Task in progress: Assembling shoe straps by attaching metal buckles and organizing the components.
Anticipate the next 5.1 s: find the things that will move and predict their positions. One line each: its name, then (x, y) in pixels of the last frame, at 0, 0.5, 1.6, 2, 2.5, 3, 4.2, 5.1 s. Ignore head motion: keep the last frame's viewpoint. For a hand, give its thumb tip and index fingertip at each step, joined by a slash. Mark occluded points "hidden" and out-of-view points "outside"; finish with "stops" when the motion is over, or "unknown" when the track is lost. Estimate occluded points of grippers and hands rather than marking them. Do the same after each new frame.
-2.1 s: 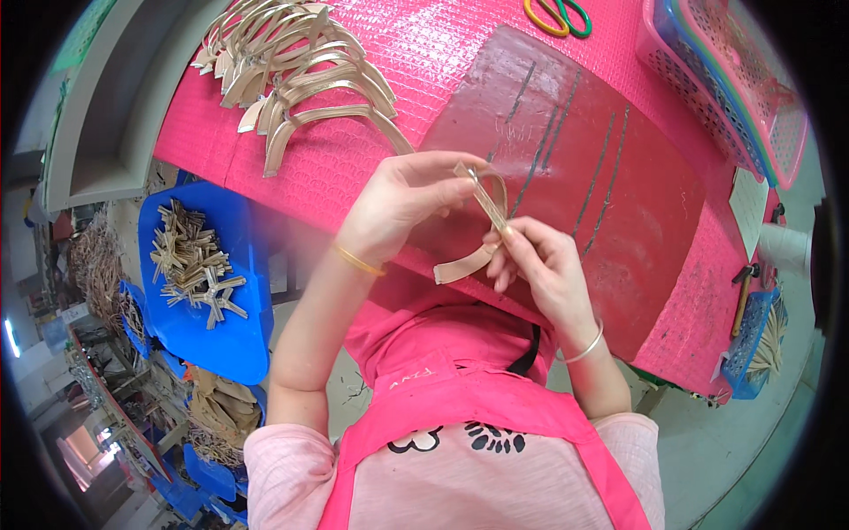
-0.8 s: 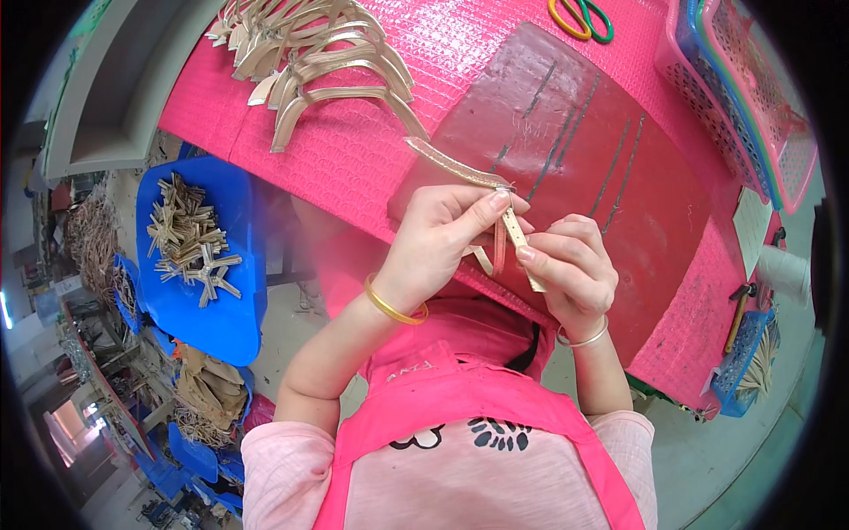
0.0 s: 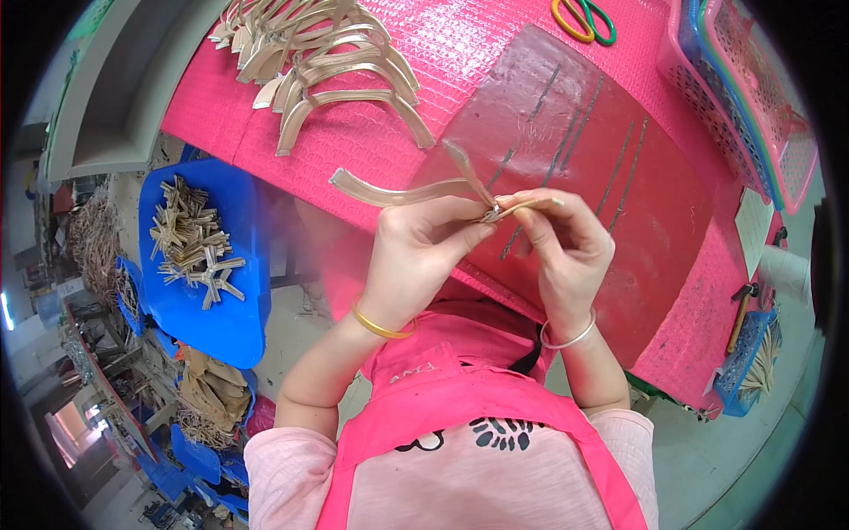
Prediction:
gold shoe strap with buckle: (488, 212) (468, 199) (371, 205) (303, 113) hidden hidden (283, 94) (320, 110)
long translucent plastic strip: hidden hidden hidden hidden hidden hidden (181, 256) (178, 208)
left hand: (482, 227)/(486, 193) (455, 210)/(459, 182) (401, 191)/(395, 183) (280, 167)/(262, 152) (280, 253)/(255, 234) (248, 224)/(239, 213) (176, 267)/(187, 279) (148, 174)/(170, 165)
right hand: (520, 216)/(519, 199) (501, 206)/(494, 196) (403, 164)/(419, 142) (377, 76)/(362, 58) outside (378, 20)/outside (234, 302)/(229, 282) (392, 133)/(363, 113)

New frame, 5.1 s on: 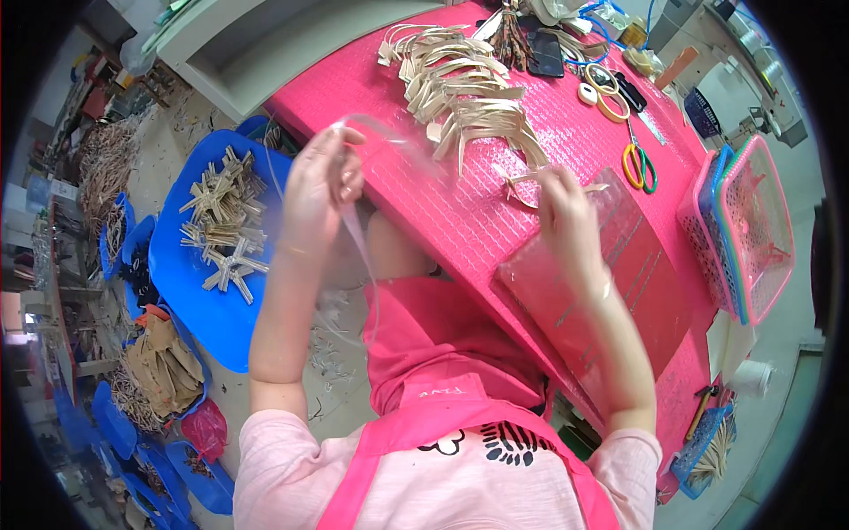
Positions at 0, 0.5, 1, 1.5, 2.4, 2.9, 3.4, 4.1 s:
long translucent plastic strip: (348, 179) (323, 51) (343, 43) (345, 54) (349, 23) (387, 23) (411, 32) (415, 30)
left hand: (339, 130)/(363, 138) (323, 34)/(341, 38) (354, 28)/(368, 33) (356, 42)/(369, 47) (365, 20)/(372, 17) (406, 34)/(407, 41) (427, 39)/(428, 48) (426, 38)/(435, 46)
right hand: (531, 217)/(521, 195) (544, 180)/(540, 171) (505, 141)/(496, 125) (483, 116)/(469, 96) (478, 84)/(470, 74) (467, 78)/(440, 50) (460, 67)/(447, 52) (449, 60)/(427, 32)

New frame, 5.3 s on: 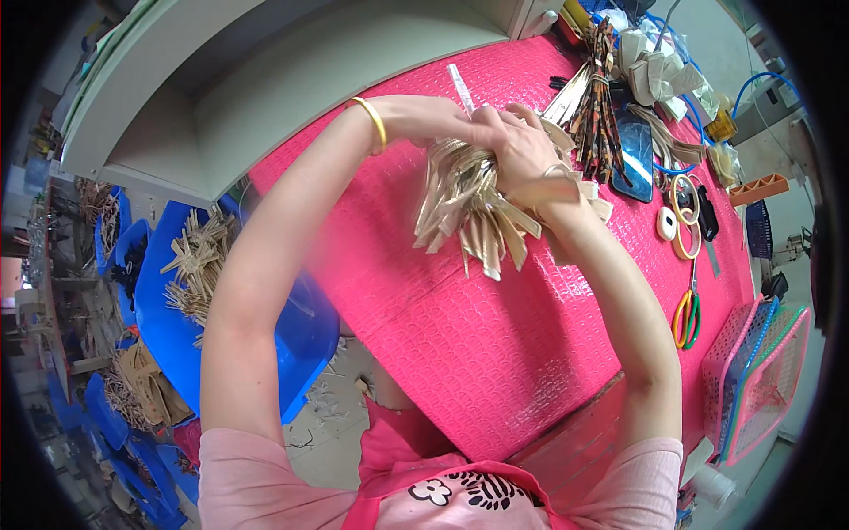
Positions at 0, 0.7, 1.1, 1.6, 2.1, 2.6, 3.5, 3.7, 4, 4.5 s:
bunch of gold shoe straps: (480, 185) (489, 200) (489, 206) (511, 195) (504, 200) (506, 198) (495, 193) (489, 189) stops
long translucent plastic strip: (464, 95) (490, 102) (477, 97) (466, 102) (456, 104) (463, 100) (442, 96) (439, 100) (334, 170) (320, 214)
left hand: (498, 135)/(478, 145) (481, 135)/(480, 148) (479, 147)/(483, 155) (486, 157)/(485, 170) (473, 152)/(477, 162) (483, 160)/(484, 168) (469, 178)/(453, 182) (470, 174)/(457, 182) (443, 137)/(437, 128) (447, 140)/(437, 141)
right hand: (484, 173)/(476, 123) (508, 164)/(485, 125) (512, 168)/(492, 128) (561, 207)/(565, 176) (562, 276)/(584, 270) (532, 233)/(516, 204) (488, 181)/(478, 181) (492, 181)/(483, 177) (511, 190)/(495, 184) (512, 191)/(502, 186)

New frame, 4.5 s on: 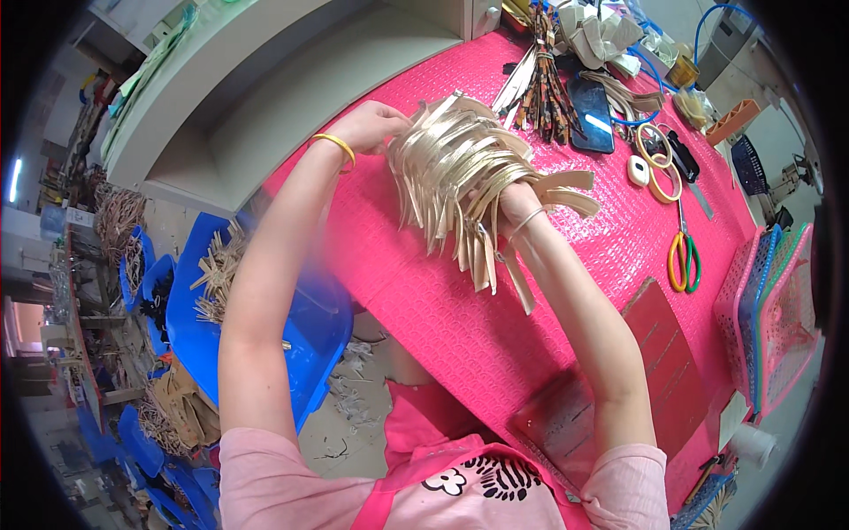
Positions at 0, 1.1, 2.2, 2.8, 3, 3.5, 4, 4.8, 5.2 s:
bunch of gold shoe straps: (458, 166) (465, 167) (452, 168) (477, 159) (471, 155) (457, 172) (473, 183) (469, 173) (443, 198)
long translucent plastic strip: (325, 205) (410, 104) (345, 133) (463, 150) (456, 145) (374, 149) (422, 140) (431, 171) (397, 181)
left hand: (416, 132)/(411, 135) (409, 106)/(406, 103) (369, 111)/(373, 134) (510, 194)/(495, 194) (494, 178)/(478, 180) (374, 126)/(392, 147) (441, 146)/(455, 152) (416, 176)/(419, 175) (397, 170)/(391, 190)
right hand: (480, 164)/(473, 163) (489, 187)/(484, 184) (499, 170)/(486, 173) (505, 181)/(490, 177) (504, 198)/(491, 195) (493, 186)/(493, 179) (427, 109)/(436, 122) (460, 116)/(468, 106) (419, 162)/(429, 143)

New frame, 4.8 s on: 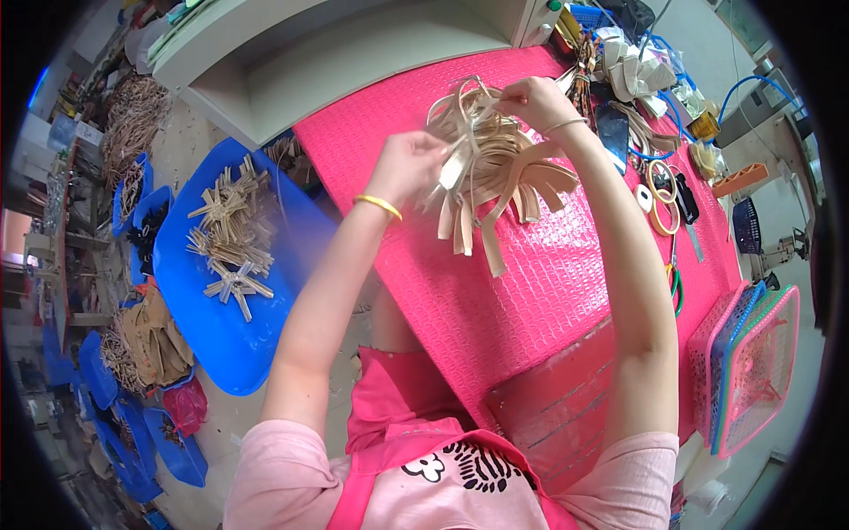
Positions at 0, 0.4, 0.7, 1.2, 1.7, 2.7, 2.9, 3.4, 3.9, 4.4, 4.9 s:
bunch of gold shoe straps: (491, 159) (467, 170) (468, 166) (465, 157) (483, 161) (471, 171) (469, 169) (468, 163) (465, 158) (456, 166) (457, 171)
long translucent plastic strip: (458, 148) (430, 145) (431, 131) (448, 169) (466, 129) (465, 127) (447, 151) (436, 141) (454, 163) (435, 181) (446, 166)
left hand: (445, 149)/(447, 149) (434, 134)/(423, 152) (442, 97)/(437, 109) (427, 104)/(429, 91) (466, 134)/(464, 131) (463, 128)/(451, 137) (453, 119)/(457, 132) (465, 127)/(461, 125) (438, 102)/(447, 126) (430, 100)/(437, 126) (434, 148)/(437, 139)
right hand: (494, 108)/(503, 102) (454, 134)/(466, 121) (456, 131)/(457, 121) (502, 162)/(505, 154) (477, 114)/(482, 113) (484, 132)/(444, 110) (470, 131)/(450, 116) (456, 96)/(456, 95) (519, 120)/(496, 115) (445, 125)/(445, 120) (451, 124)/(454, 123)

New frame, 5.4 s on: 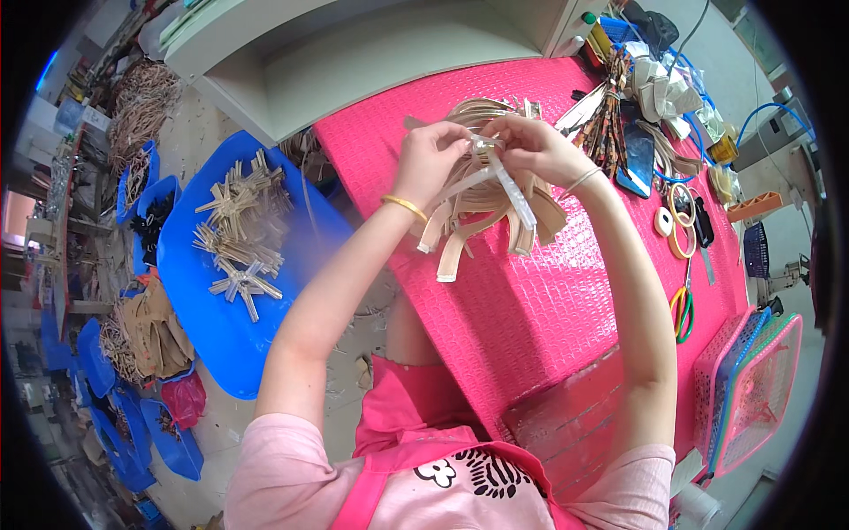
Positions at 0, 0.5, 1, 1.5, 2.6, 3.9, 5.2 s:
bunch of gold shoe straps: (488, 179) (495, 182) (487, 181) (494, 181) (489, 169) (480, 160) (250, 256)
long translucent plastic strip: (480, 172) (480, 151) (473, 180) (473, 140) (361, 156) (368, 133) (389, 156)
yellow and green scissors: (683, 305) (683, 305) (683, 305) (683, 305) (680, 307) (663, 303) (694, 336)
left hand: (468, 143)/(469, 137) (472, 147)/(470, 142) (468, 138)/(466, 128) (480, 155)/(472, 152) (458, 115)/(449, 118) outside (230, 259)/(216, 235)
right hand: (502, 153)/(488, 139) (487, 135)/(492, 135) (484, 148)/(488, 144) (495, 127)/(494, 115) (674, 320)/(688, 303) (655, 295)/(667, 280) (643, 386)/(653, 362)

